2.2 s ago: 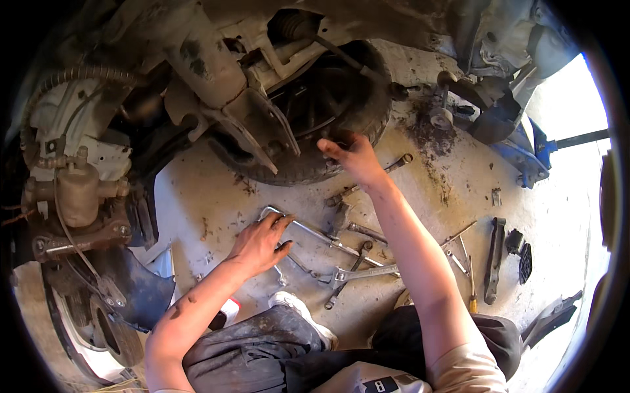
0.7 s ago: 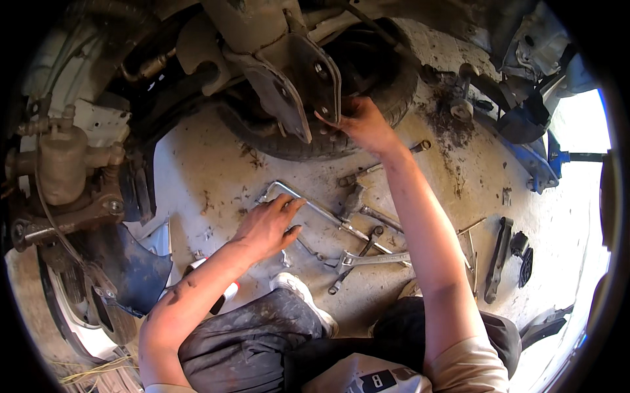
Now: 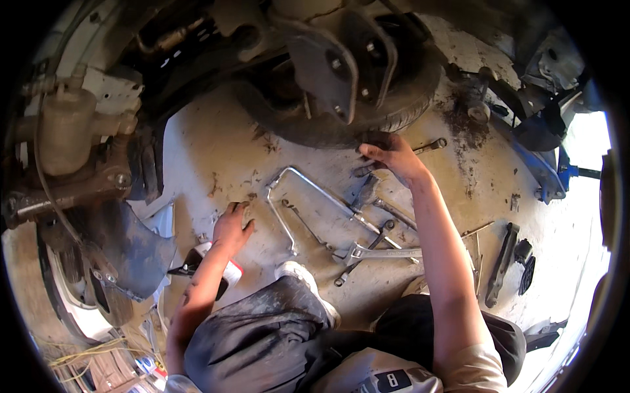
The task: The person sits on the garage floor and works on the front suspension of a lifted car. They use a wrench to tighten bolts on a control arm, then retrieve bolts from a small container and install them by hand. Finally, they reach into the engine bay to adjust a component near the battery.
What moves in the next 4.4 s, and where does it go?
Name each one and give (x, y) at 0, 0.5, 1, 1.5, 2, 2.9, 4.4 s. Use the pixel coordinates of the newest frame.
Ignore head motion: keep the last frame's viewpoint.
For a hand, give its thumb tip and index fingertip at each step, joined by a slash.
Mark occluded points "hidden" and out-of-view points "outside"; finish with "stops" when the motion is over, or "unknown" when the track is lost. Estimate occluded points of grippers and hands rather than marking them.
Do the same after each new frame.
cut-open tin container of bolts: (212, 270) (212, 270) (212, 270) (212, 270) (212, 270) (210, 261) (254, 228)
triangular black plastic trim panel: (183, 268) (183, 268) (183, 268) (183, 268) (183, 268) (208, 266) (243, 224)
small shiny metal clip: hidden (217, 215) (217, 215) (217, 220) (244, 240) (255, 306) (255, 306)
small dark greasy part: (374, 140) (349, 175) (365, 170) (353, 193) (347, 205) (354, 205) (354, 176)
left hand: (254, 221)/(248, 203) (236, 228)/(233, 217) (214, 218)/(213, 209) (229, 235)/(219, 227) (249, 242)/(243, 236) (253, 270)/(244, 267) (281, 258)/(281, 253)
right hand: (363, 148)/(363, 142) (337, 190)/(341, 180) (351, 180)/(353, 176) (343, 206)/(353, 196) (340, 221)/(349, 209) (346, 219)/(352, 206) (343, 181)/(344, 181)

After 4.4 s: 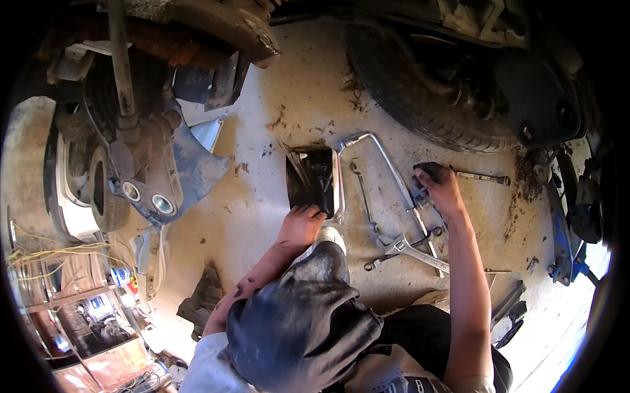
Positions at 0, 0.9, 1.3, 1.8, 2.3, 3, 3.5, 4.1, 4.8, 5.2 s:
triangular black plastic trim panel: (298, 172) (273, 166) (244, 177) (378, 163) (379, 186) (355, 188) stops
small dark greasy part: (428, 172) (416, 178) (384, 178) (392, 188) (399, 197) (422, 172) hidden hidden hidden hidden
left hand: (320, 222)/(322, 217) (262, 172)/(262, 169) (233, 202)/(227, 182) (320, 178)/(320, 172) (304, 189)/(305, 185) (342, 211)/(341, 191) (330, 212)/(332, 190) (329, 206)/(331, 183) (325, 205)/(326, 184) (326, 204)/(325, 182)
right hand: (417, 172)/(415, 172) (404, 179)/(404, 179) (373, 186)/(376, 177) (387, 167)/(387, 162) (387, 201)/(402, 195) (433, 165)/(421, 165) (506, 126)/(498, 108) (497, 129)/(492, 111) (499, 124)/(492, 113) (494, 114)/(487, 112)

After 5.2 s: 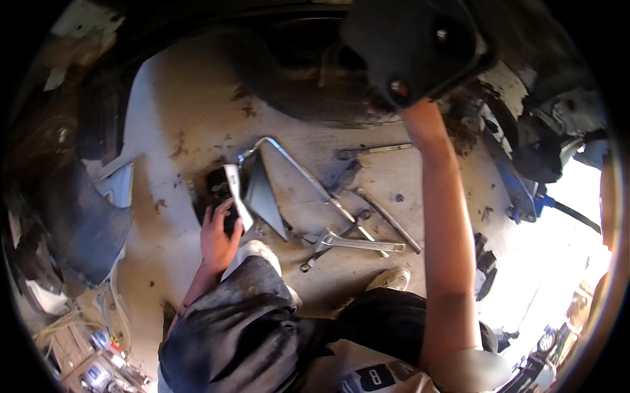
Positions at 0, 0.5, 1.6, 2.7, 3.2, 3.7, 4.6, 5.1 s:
small dark greasy part: hidden (396, 129) (389, 134) (388, 136) stops
left hand: (240, 219)/(232, 199) (209, 208)/(209, 198) (204, 205)/(198, 197) (248, 206)/(236, 189) (217, 203)/(207, 195) (208, 191)/(203, 178) (223, 204)/(224, 196) (229, 219)/(227, 213)
right hand: (395, 78)/(388, 79) (406, 100)/(397, 103) (389, 112)/(394, 96) (387, 114)/(395, 96) (388, 114)/(396, 97) (388, 115)/(397, 96) (388, 115)/(396, 97) (385, 116)/(393, 99)

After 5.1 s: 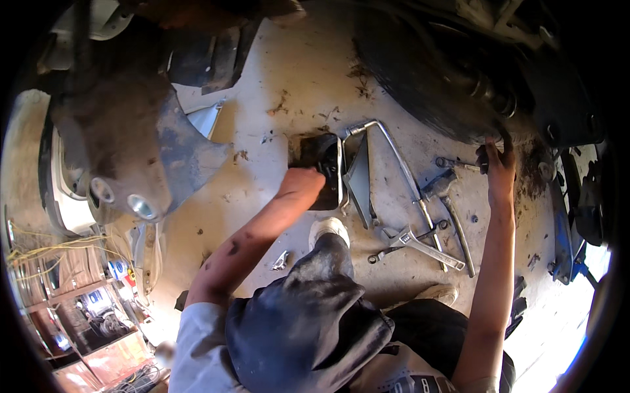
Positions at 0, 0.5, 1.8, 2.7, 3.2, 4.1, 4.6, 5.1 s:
cut-open tin container of bolts: (319, 170) (319, 170) (390, 195) (393, 196) (398, 193) (401, 192) (399, 198) (407, 199)
small flat black plastic piece: hidden hidden (405, 159) (391, 193) (378, 222) (393, 255) (351, 253) (359, 249)
left hand: (311, 191)/(311, 185) (299, 182)/(298, 164) (361, 197)/(355, 186) (408, 190)/(423, 162) (371, 219)/(377, 207) (387, 261)/(403, 242) (419, 195)/(427, 183) (392, 199)/(426, 184)
right hand: (488, 138)/(495, 124) (487, 136)/(495, 123) (438, 159)/(396, 152) (452, 160)/(404, 144) (461, 159)/(408, 142) (466, 160)/(413, 142) stops

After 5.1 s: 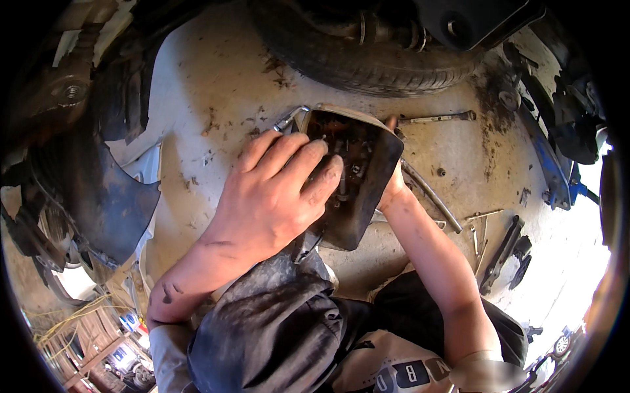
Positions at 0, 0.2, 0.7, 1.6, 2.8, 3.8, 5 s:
cut-open tin container of bolts: (346, 177) (345, 174) (333, 176) (338, 173) (345, 180) (346, 178) (339, 166)
steel flange nut: hidden hidden hidden (347, 205) (301, 209) (268, 190) hidden
left hand: (307, 187)/(336, 159) (301, 205)/(322, 181) (341, 181)/(344, 174) (342, 218)/(348, 192) (302, 221)/(301, 194) (280, 202)/(268, 177) (345, 207)/(343, 193)

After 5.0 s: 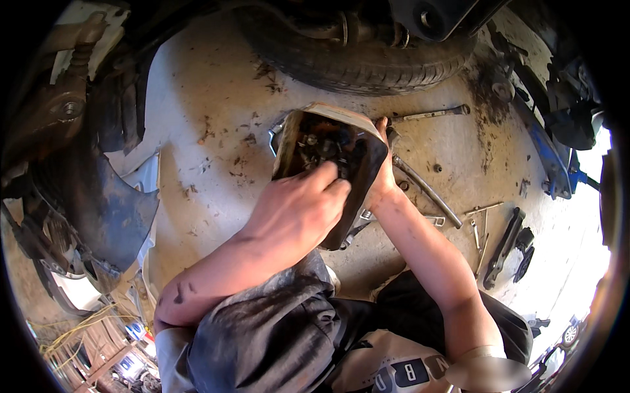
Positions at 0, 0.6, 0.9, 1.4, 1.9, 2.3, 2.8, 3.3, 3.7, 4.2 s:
cut-open tin container of bolts: (332, 167) (317, 169) (322, 170) (320, 175) (321, 175) (321, 174) (321, 169) (312, 169) stops
small flat black plastic piece: hidden hidden hidden (288, 237) (288, 233) (289, 235) (289, 231) (282, 223) (279, 221) (280, 218)
steel flange nut: hidden hidden (348, 180) (307, 194) (311, 192) (317, 191) (322, 184) (306, 175) (302, 172) hidden
left hand: (338, 207)/(336, 194) (336, 182)/(337, 174) (335, 188)/(330, 179) (304, 195)/(302, 190) (299, 200)/(308, 174) (316, 207)/(319, 180) (320, 201)/(317, 177) (307, 173)/(301, 173) (304, 171)/(303, 166) (304, 179)/(301, 176)
right hand: (386, 119)/(324, 118) (377, 123)/(325, 127) (381, 121)/(321, 120) (381, 120)/(319, 119) (379, 121)/(321, 121) (380, 122)/(322, 120) (379, 121)/(319, 117) (373, 124)/(318, 122) (374, 125)/(321, 120) (373, 129)/(322, 126)

